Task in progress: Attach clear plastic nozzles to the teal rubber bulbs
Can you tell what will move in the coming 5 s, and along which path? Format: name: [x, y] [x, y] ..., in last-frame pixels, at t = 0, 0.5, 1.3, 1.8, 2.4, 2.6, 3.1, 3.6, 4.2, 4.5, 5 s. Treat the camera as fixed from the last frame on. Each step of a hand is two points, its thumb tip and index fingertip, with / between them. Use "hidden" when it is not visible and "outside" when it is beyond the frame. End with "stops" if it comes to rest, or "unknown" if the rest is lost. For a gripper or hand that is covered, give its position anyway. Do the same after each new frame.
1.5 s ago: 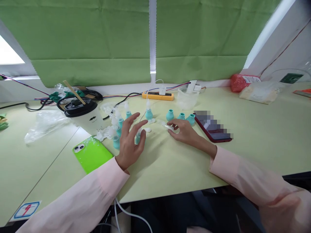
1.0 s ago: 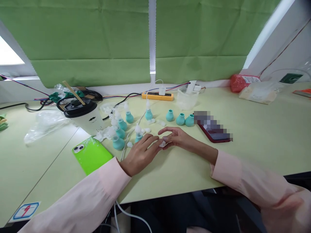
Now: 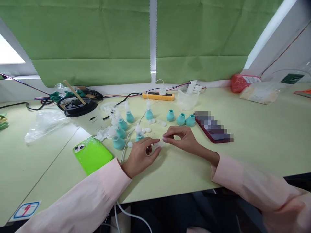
teal rubber bulb: [181, 120] [181, 120] [181, 120] [181, 120] [181, 120] [177, 123] [168, 142] [175, 145] [172, 148] stops
clear plastic connector: [156, 146] [156, 146] [156, 146] [160, 150] [159, 148] [159, 147] [157, 143] [160, 145] [159, 149] [159, 149] [161, 152]
left hand: [159, 148]/[160, 141] [161, 148]/[157, 140] [160, 149]/[157, 138] [162, 151]/[163, 147] [162, 151]/[160, 143] [161, 150]/[160, 141] [159, 147]/[156, 137] [161, 150]/[159, 140] [164, 153]/[161, 150] [163, 153]/[161, 152] [160, 156]/[166, 152]
right hand: [164, 140]/[162, 139] [163, 146]/[159, 146] [163, 149]/[156, 147] [170, 128]/[167, 125] [180, 119]/[180, 117] [175, 123]/[176, 121] [165, 149]/[162, 142] [170, 148]/[168, 144] [171, 150]/[169, 148] [171, 153]/[169, 152] [171, 159]/[169, 156]

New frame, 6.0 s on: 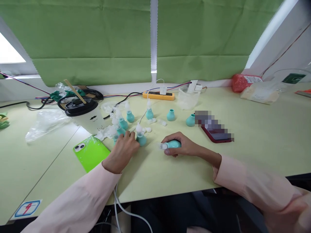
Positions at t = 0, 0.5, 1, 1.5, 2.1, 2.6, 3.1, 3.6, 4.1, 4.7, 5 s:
teal rubber bulb: [174, 144] [176, 148] [176, 150] [174, 151] [172, 146] [178, 126] [178, 123] stops
clear plastic connector: [163, 146] [163, 148] [163, 149] [163, 151] [162, 146] [178, 118] [179, 114] [182, 115] stops
translucent cone nozzle tip: [143, 145] [152, 146] [153, 148] [155, 150] [153, 145] [177, 111] [179, 109] [184, 111] stops
clear plastic connector: [163, 123] [163, 123] [163, 123] [163, 123] [163, 123] [163, 123] [163, 123] [163, 123] [163, 129] [162, 137] [162, 141]
teal bulb with clear nozzle: [141, 139] [141, 139] [141, 139] [141, 139] [141, 139] [141, 139] [141, 139] [141, 139] [141, 139] [132, 137] [133, 132]
left hand: [126, 145]/[131, 150] [153, 151]/[154, 143] [155, 152]/[156, 146] [155, 156]/[155, 150] [155, 151]/[155, 143] [142, 136]/[137, 121] [139, 134]/[137, 118] [138, 134]/[141, 122] [153, 150]/[159, 141] [153, 150]/[154, 140] [145, 145]/[152, 144]
right hand: [165, 154]/[163, 150] [165, 154]/[164, 148] [165, 154]/[163, 146] [164, 156]/[161, 150] [163, 152]/[161, 146] [175, 121]/[178, 118] [177, 116]/[181, 108] [177, 118]/[183, 104] [162, 128]/[154, 121] [163, 136]/[159, 135] [164, 143]/[161, 140]

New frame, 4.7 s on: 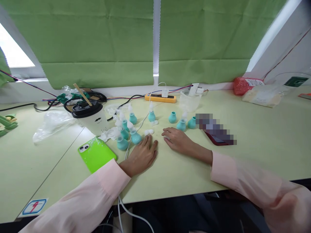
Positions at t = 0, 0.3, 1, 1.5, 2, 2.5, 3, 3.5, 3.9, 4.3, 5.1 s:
clear plastic connector: [165, 139] [165, 143] [163, 149] [159, 155] [162, 151] [163, 146] stops
left hand: [156, 152]/[157, 142] [147, 147]/[155, 146] [155, 150]/[158, 149] [153, 150]/[156, 149] [154, 150]/[154, 148] [156, 147]/[156, 146] [157, 147]/[161, 144] [156, 149]/[161, 145] [154, 149]/[159, 143] [156, 153]/[163, 143] [159, 147]/[159, 146]
right hand: [166, 138]/[162, 136] [166, 144]/[164, 142] [164, 146]/[166, 145] [163, 159]/[157, 142] [162, 154]/[159, 149] [164, 144]/[158, 142] [164, 146]/[158, 141] [164, 144]/[159, 141] [163, 144]/[158, 142] [164, 143]/[160, 140] [164, 150]/[160, 140]

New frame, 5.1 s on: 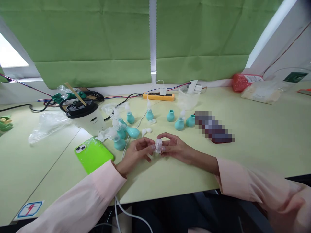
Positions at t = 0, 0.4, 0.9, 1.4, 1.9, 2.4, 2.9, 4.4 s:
teal rubber bulb: [171, 116] [171, 116] [171, 116] [166, 119] [163, 121] [160, 148] [168, 147] [167, 150]
clear plastic connector: [158, 146] [158, 149] [158, 149] [149, 139] [147, 141] [147, 140] [152, 145] [154, 150]
left hand: [156, 147]/[157, 145] [157, 149]/[157, 147] [156, 148]/[157, 144] [149, 139]/[151, 135] [152, 144]/[152, 137] [150, 142]/[149, 137] [153, 147]/[153, 143] [157, 156]/[158, 147]
right hand: [161, 149]/[157, 139] [160, 153]/[157, 143] [161, 156]/[159, 145] [168, 118]/[162, 107] [168, 120]/[164, 121] [160, 152]/[155, 146] [163, 152]/[162, 146] [161, 161]/[160, 151]

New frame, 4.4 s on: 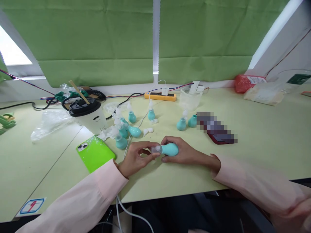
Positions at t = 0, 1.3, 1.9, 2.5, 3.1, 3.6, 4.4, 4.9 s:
teal rubber bulb: [170, 150] [174, 144] [170, 147] [169, 146] [174, 144] [177, 147] [174, 149] [172, 148]
clear plastic connector: [156, 150] [161, 141] [158, 144] [158, 139] [161, 141] [162, 145] stops
translucent cone nozzle tip: [145, 132] [148, 133] [151, 141] [159, 157] [154, 153] [153, 143] [153, 146] [153, 146]
left hand: [159, 155]/[160, 147] [153, 134]/[151, 131] [152, 133]/[154, 125] [161, 142]/[161, 131] [161, 159]/[153, 155] [154, 149]/[154, 141] [155, 150]/[155, 146] [155, 149]/[156, 146]
right hand: [163, 161]/[162, 151] [165, 147]/[167, 146] [161, 149]/[163, 150] [162, 143]/[163, 145] [165, 148]/[166, 144] [169, 149]/[167, 144] [166, 153]/[165, 148] [165, 152]/[163, 147]

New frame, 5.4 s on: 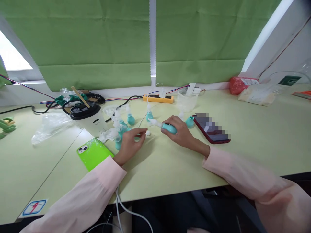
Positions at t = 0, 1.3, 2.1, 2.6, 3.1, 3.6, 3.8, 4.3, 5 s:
teal rubber bulb: [169, 129] [160, 126] stops
clear plastic connector: [158, 124] [161, 118] stops
translucent cone nozzle tip: [152, 122] [161, 113] stops
clear plastic connector: [152, 123] [152, 123] [154, 133] [155, 139] [159, 141] stops
left hand: [146, 134]/[148, 129] [148, 136]/[149, 132] [145, 141]/[145, 143] [153, 143]/[151, 144] [156, 144]/[156, 143] [156, 145]/[157, 143] [155, 144]/[157, 144] [154, 147]/[159, 145] [152, 148]/[159, 143]
right hand: [163, 130]/[162, 125] [158, 129]/[155, 122] [151, 127]/[147, 128] [159, 143]/[159, 138] [161, 149]/[158, 142] [161, 145]/[157, 139] [162, 144]/[158, 140] stops

